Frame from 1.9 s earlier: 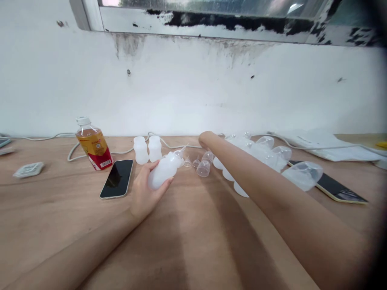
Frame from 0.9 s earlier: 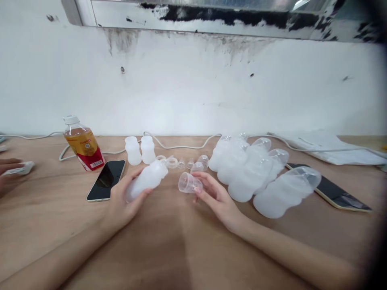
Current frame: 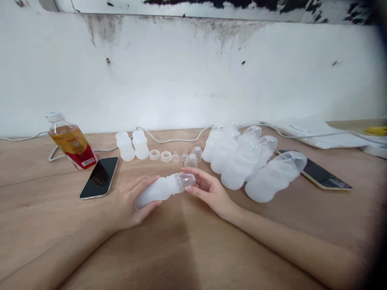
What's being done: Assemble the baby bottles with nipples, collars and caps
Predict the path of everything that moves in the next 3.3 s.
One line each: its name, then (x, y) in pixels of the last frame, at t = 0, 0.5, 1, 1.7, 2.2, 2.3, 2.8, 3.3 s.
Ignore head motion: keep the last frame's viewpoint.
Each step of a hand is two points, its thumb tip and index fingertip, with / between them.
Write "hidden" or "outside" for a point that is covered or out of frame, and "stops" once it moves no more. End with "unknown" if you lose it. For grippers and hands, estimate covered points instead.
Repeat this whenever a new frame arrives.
frosted baby bottle with nipple and collar: (158, 191) (159, 193) (160, 193) (212, 168) (212, 164) (210, 163) (206, 157) (206, 157)
clear dome cap: (186, 181) (184, 183) (186, 184) (227, 143) (218, 142) (216, 142) (210, 139) (210, 139)
left hand: (157, 202)/(161, 177) (158, 205)/(162, 182) (160, 205)/(163, 180) (167, 208)/(171, 177) (201, 164)/(205, 151) (200, 164)/(204, 154) (186, 161)/(195, 154) (196, 164)/(198, 152)
right hand: (186, 189)/(182, 171) (185, 195)/(180, 175) (185, 194)/(181, 173) (220, 152)/(213, 136) (213, 146)/(211, 137) (212, 145)/(211, 136) (208, 139)/(210, 134) (207, 141)/(209, 133)

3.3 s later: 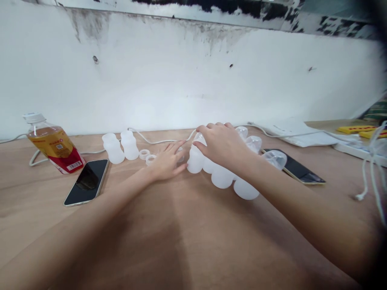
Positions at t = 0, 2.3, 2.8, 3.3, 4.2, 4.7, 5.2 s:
white collar ring: (151, 160) (150, 160) (150, 160) (150, 160) (150, 159) (143, 175) (147, 173)
clear silicone nipple: (166, 158) (166, 158) (166, 158) (166, 158) (166, 158) (152, 158) (153, 194)
clear dome cap: (180, 159) (168, 161) stops
left hand: (187, 165)/(189, 153) (146, 231)/(158, 217) (145, 232)/(158, 217) (156, 229)/(165, 196) (154, 186)/(156, 167) (146, 180)/(146, 166) (148, 179)/(146, 165)

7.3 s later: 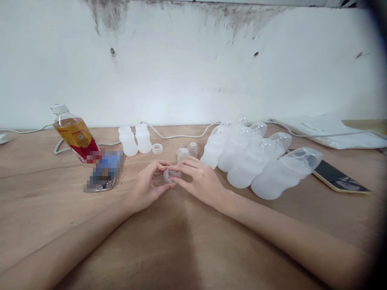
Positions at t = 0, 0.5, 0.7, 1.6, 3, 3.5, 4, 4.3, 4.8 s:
clear silicone nipple: (172, 174) (174, 176) (174, 175) (172, 181) (174, 178) (173, 181) stops
left hand: (173, 183)/(169, 174) (173, 184)/(171, 173) (175, 184)/(172, 168) (168, 179)/(169, 177) stops

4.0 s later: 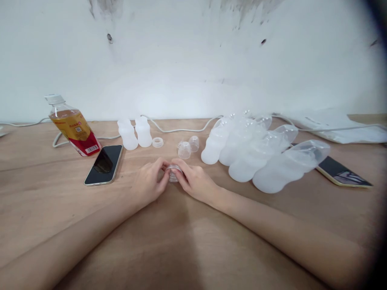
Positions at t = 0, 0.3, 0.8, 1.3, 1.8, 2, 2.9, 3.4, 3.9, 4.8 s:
white collar ring: (174, 171) (175, 172) (175, 171) (175, 171) (175, 169) (175, 168) (175, 166) (176, 170) (174, 170) (184, 161)
clear silicone nipple: (174, 175) (175, 175) (175, 175) (175, 174) (175, 172) (174, 172) (174, 170) (176, 173) (174, 172) (183, 166)
left hand: (168, 171)/(170, 170) (170, 171)/(174, 168) (170, 172)/(171, 170) (171, 173)/(172, 169) (171, 171)/(172, 168) (170, 170)/(174, 165) (170, 169)/(172, 165) (168, 172)/(171, 170) (167, 172)/(167, 172) (147, 130)/(140, 110)
right hand: (176, 172)/(170, 167) (179, 171)/(171, 166) (177, 173)/(171, 168) (178, 175)/(171, 167) (178, 171)/(172, 164) (176, 173)/(172, 164) (178, 171)/(171, 161) (179, 174)/(172, 165) (180, 172)/(169, 161) (183, 162)/(175, 154)

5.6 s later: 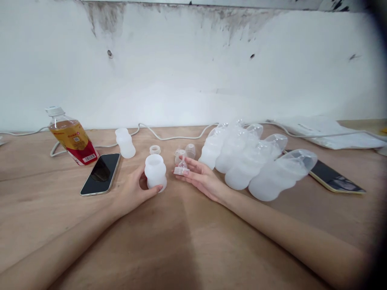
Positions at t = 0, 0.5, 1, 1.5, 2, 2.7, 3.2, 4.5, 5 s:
white collar ring: (181, 171) (184, 171) (183, 181) (182, 180) (181, 178) (180, 174) (181, 177) (159, 148) (164, 153)
clear silicone nipple: (182, 164) (192, 169) (191, 178) (189, 178) (189, 176) (189, 173) (190, 174) (167, 140) (171, 145)
frosted baby bottle body: (156, 173) (160, 181) (160, 187) (160, 185) (159, 184) (159, 181) (160, 182) (144, 164) (148, 167)
clear dome cap: (180, 155) (180, 155) (180, 155) (180, 155) (180, 155) (180, 155) (180, 155) (178, 173) (184, 160)
left hand: (160, 185)/(156, 170) (163, 189)/(164, 174) (161, 197)/(166, 177) (160, 194)/(166, 175) (159, 192)/(163, 173) (161, 193)/(164, 173) (157, 189)/(163, 171) (148, 171)/(146, 161) (150, 173)/(149, 162)
right hand: (183, 170)/(180, 158) (183, 180)/(185, 163) (176, 181)/(183, 178) (181, 175)/(182, 177) (181, 177)/(183, 178) (179, 183)/(180, 177) (178, 177)/(186, 186) (178, 179)/(173, 164) (190, 160)/(188, 157)

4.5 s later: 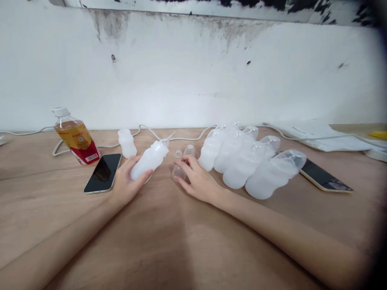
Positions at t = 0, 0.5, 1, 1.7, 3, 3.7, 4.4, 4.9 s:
white collar ring: (161, 148) (165, 153) (171, 162) (177, 169) (212, 160) (224, 154) stops
clear silicone nipple: (168, 140) (172, 146) (178, 158) (186, 167) (218, 153) (228, 147) (230, 144) (230, 144)
frosted baby bottle body: (146, 163) (150, 166) (154, 171) (157, 179) (204, 177) (215, 170) stops
clear dome cap: (178, 172) (184, 160) (186, 161) (187, 167) (218, 152) (228, 147) (230, 143) (230, 143)
left hand: (150, 170)/(148, 160) (152, 171)/(151, 162) (156, 178)/(155, 166) (159, 185)/(159, 171) (163, 190)/(165, 166) (164, 192)/(167, 168) (163, 192)/(167, 169) (169, 219)/(174, 183)
right hand: (178, 178)/(173, 163) (190, 159)/(188, 157) (189, 164)/(190, 156) (186, 173)/(182, 159) (210, 161)/(213, 152) (221, 154)/(224, 143) (226, 150)/(225, 133) (177, 216)/(171, 186)

